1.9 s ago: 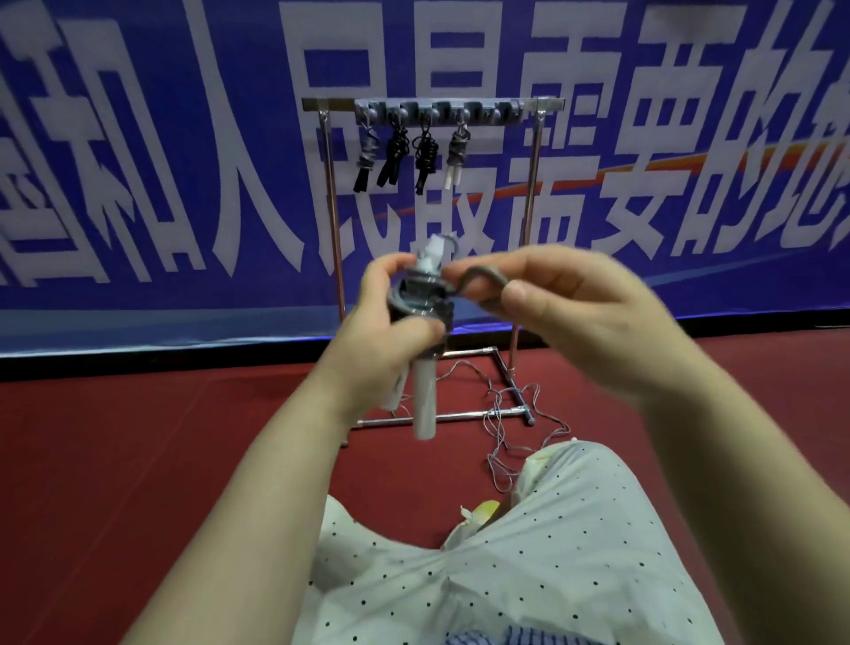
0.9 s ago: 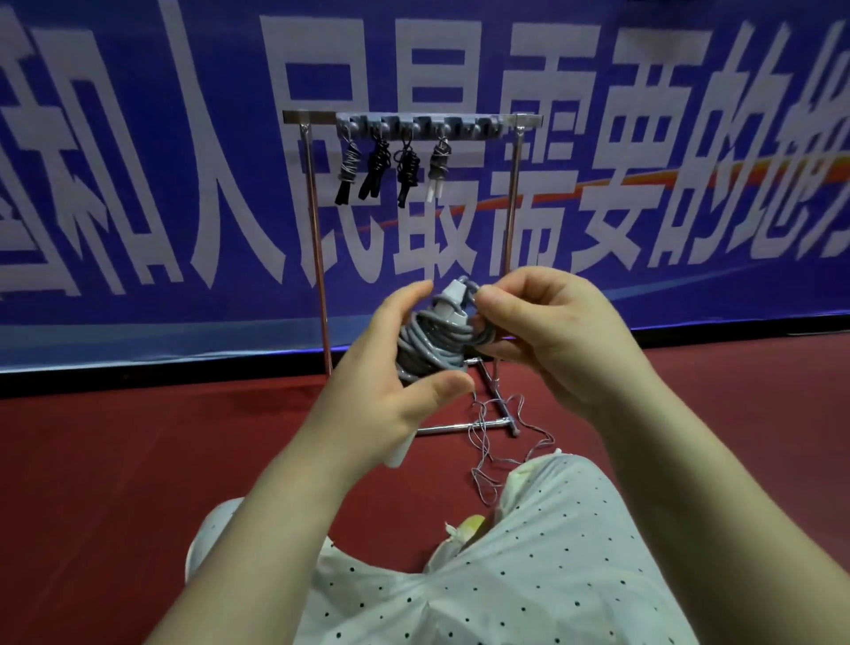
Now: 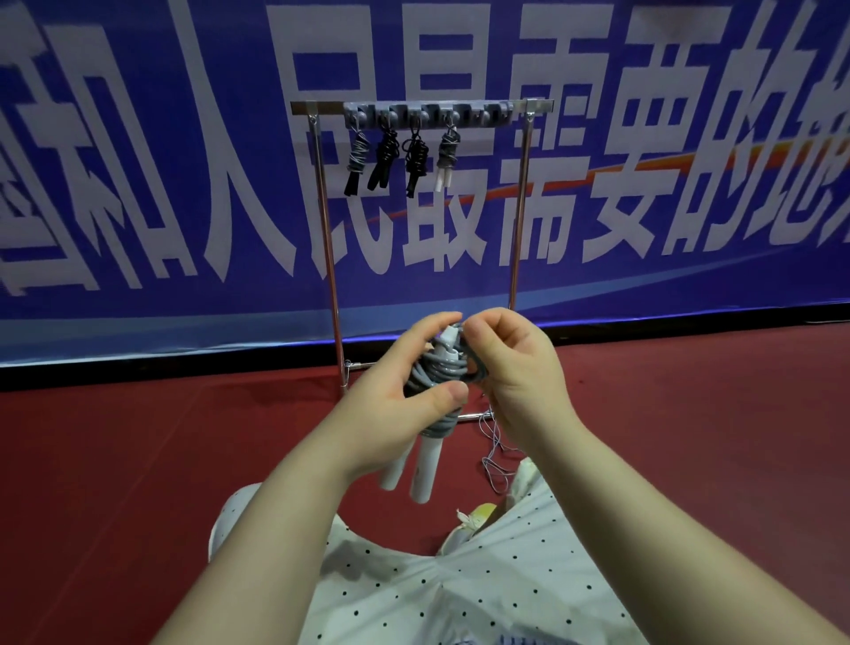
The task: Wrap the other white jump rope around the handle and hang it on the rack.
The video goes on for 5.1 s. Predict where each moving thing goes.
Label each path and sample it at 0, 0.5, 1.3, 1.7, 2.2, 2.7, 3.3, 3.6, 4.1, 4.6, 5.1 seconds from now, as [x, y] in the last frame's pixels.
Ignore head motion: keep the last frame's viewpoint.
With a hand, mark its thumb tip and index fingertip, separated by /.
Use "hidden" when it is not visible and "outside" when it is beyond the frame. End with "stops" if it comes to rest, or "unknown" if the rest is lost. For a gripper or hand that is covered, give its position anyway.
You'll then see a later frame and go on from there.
gray jump rope with white handles: [438, 383] [436, 376] [433, 384] [438, 380] [429, 332] [444, 238] [468, 164] [476, 152] [474, 158] [476, 165] [476, 165]
left hand: [472, 387]/[475, 316] [449, 360]/[442, 316] [440, 355]/[444, 319] [455, 356]/[452, 311] [454, 330]/[418, 263] [453, 180]/[471, 198] [469, 137]/[473, 156] [477, 133]/[479, 147] [475, 141]/[477, 159] [481, 243]/[479, 255] [500, 407]/[497, 415]
right hand: [456, 318]/[462, 335] [462, 327]/[449, 330] [451, 328]/[452, 317] [463, 314]/[461, 312] [441, 277]/[439, 301] [473, 152]/[470, 155] [469, 122]/[469, 126] [480, 119]/[483, 118] [481, 133]/[478, 133] [496, 246]/[495, 252] [523, 410]/[523, 417]

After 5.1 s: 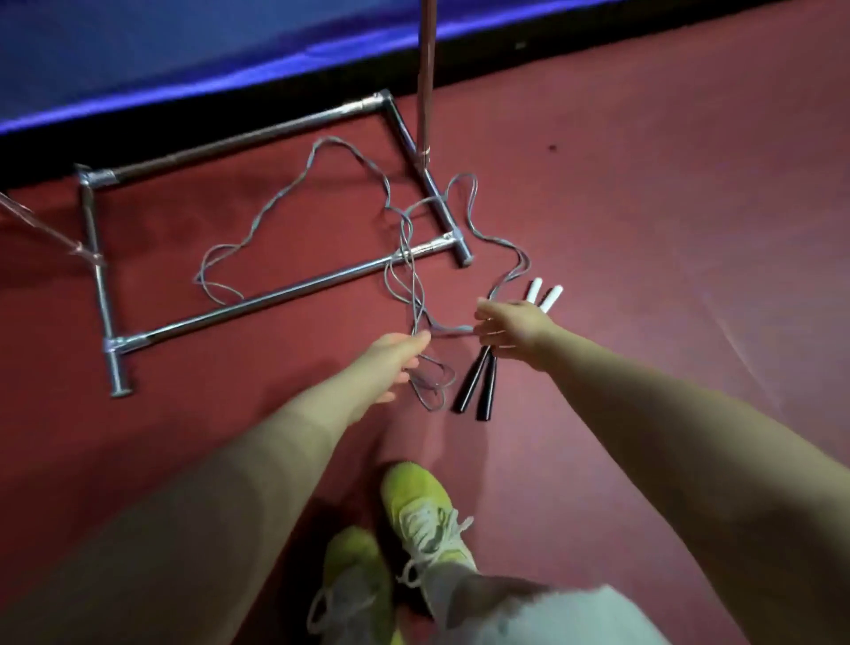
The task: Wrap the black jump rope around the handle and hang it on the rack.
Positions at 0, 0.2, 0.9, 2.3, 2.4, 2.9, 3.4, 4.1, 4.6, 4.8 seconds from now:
gray jump rope with black handles: [479, 372] [479, 372] [471, 388] hidden hidden hidden hidden hidden hidden hidden
left hand: [426, 330]/[421, 340] [393, 356]/[396, 368] [405, 371]/[415, 385] unknown
right hand: [476, 301]/[476, 320] [454, 323]/[460, 338] [463, 366]/[470, 371] unknown

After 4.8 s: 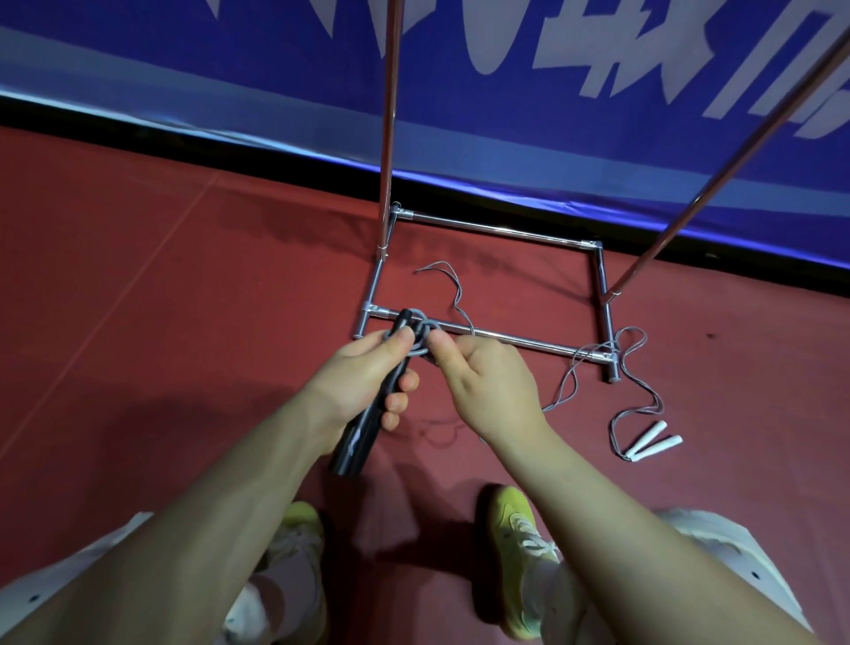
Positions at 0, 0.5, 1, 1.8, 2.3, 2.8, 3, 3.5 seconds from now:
gray jump rope with black handles: [388, 375] [404, 386] [434, 386] [428, 393] [422, 398] [412, 373] [409, 382] [466, 422]
left hand: [415, 327]/[427, 342] [426, 388]/[415, 400] [481, 382]/[471, 396] [443, 402]/[410, 333] [439, 428]/[431, 373] [419, 392]/[396, 403] [414, 407]/[389, 413] [466, 496]/[458, 472]
right hand: [427, 326]/[461, 383] [456, 362]/[461, 372] [439, 348]/[457, 376] [428, 348]/[442, 423] [445, 342]/[463, 392] [437, 362]/[439, 424] [433, 407]/[452, 420] [447, 395]/[438, 396]

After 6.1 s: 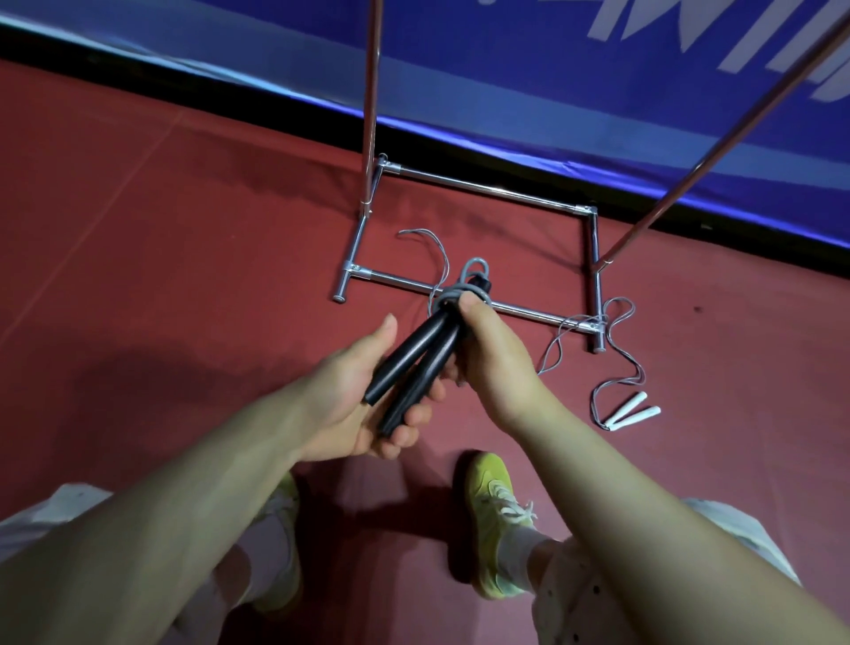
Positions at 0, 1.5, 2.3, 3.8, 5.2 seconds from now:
gray jump rope with black handles: [438, 332] [421, 336] [420, 346] [435, 341] [422, 350]
left hand: [412, 334]/[418, 402] [402, 322]/[426, 393] [418, 364]/[382, 369] [424, 371]/[400, 374] [400, 327]/[416, 404]
right hand: [448, 297]/[436, 349] [438, 308]/[434, 355] [435, 310]/[424, 372] [445, 306]/[431, 355] [439, 333]/[445, 371]

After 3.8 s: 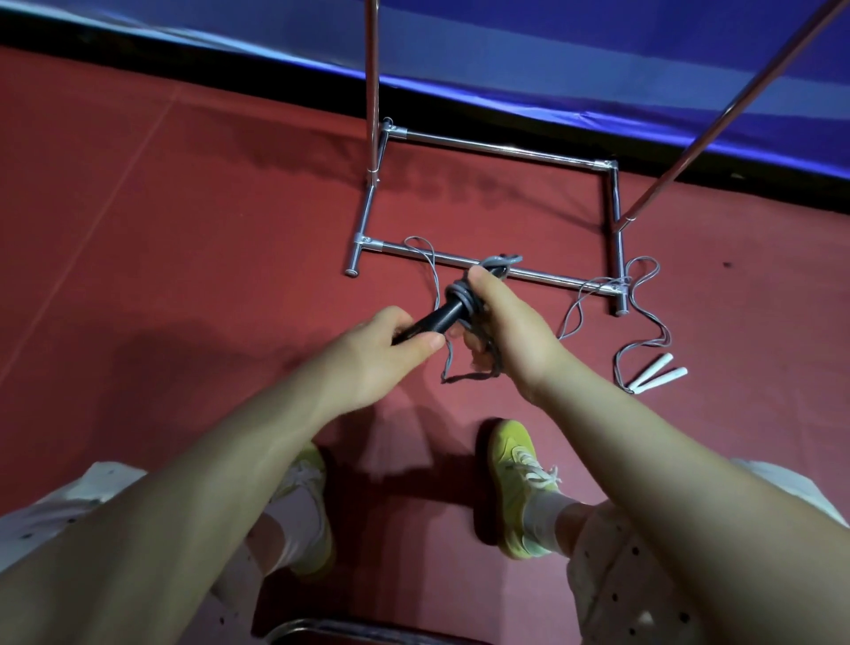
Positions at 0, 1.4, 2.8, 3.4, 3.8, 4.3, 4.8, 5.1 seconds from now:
gray jump rope with black handles: [454, 306] [441, 316] [437, 323] [443, 335] [484, 292] [452, 317] [440, 314] [454, 307]
left hand: [445, 337]/[420, 342] [417, 292]/[438, 371] [413, 309]/[443, 379] [436, 362]/[403, 356] [410, 277]/[478, 368] [435, 309]/[447, 385] [430, 336]/[383, 337] [434, 354]/[390, 303]
right hand: [464, 268]/[451, 321] [458, 297]/[465, 337] [446, 301]/[440, 362] [443, 299]/[439, 356] [498, 268]/[468, 284] [465, 290]/[452, 340] [443, 303]/[447, 356] [452, 280]/[456, 344]

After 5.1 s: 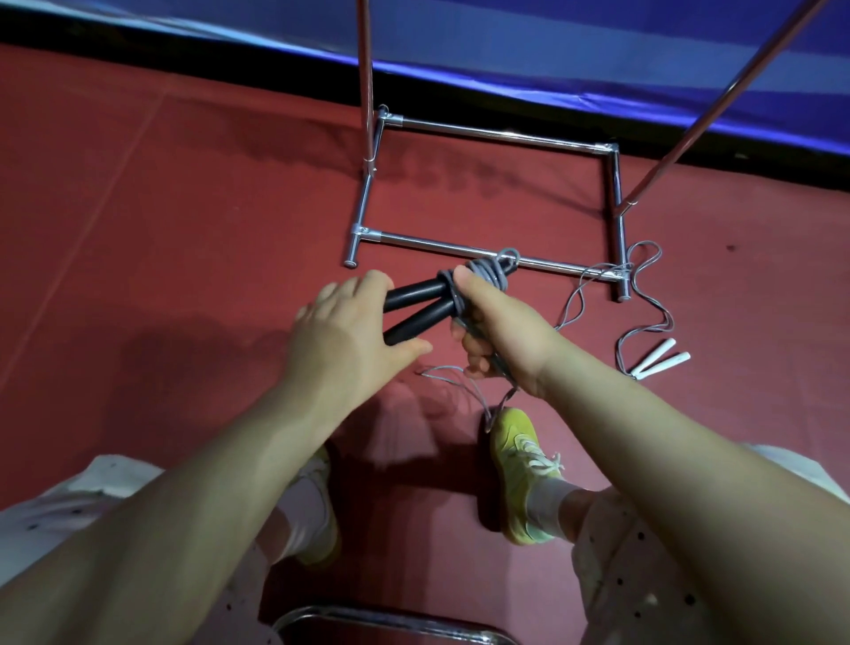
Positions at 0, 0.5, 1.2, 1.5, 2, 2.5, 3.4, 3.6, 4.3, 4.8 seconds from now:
gray jump rope with black handles: [452, 294] [471, 276] [454, 309] [458, 307] [468, 273] [451, 291] [454, 291] [445, 294] [470, 288] [441, 295]
left hand: [432, 343]/[386, 292] [423, 287]/[478, 377] [435, 326]/[401, 366] [454, 343]/[423, 363] [435, 291]/[504, 349] [427, 291]/[446, 356] [421, 283]/[456, 361] [415, 289]/[430, 362] [426, 283]/[488, 368] [418, 286]/[436, 358]
right hand: [448, 267]/[454, 331] [468, 269]/[478, 305] [455, 283]/[449, 352] [436, 290]/[463, 332] [473, 257]/[456, 307] [453, 270]/[462, 339] [453, 271]/[468, 336] [449, 281]/[458, 348] [475, 273]/[469, 318] [452, 284]/[467, 350]

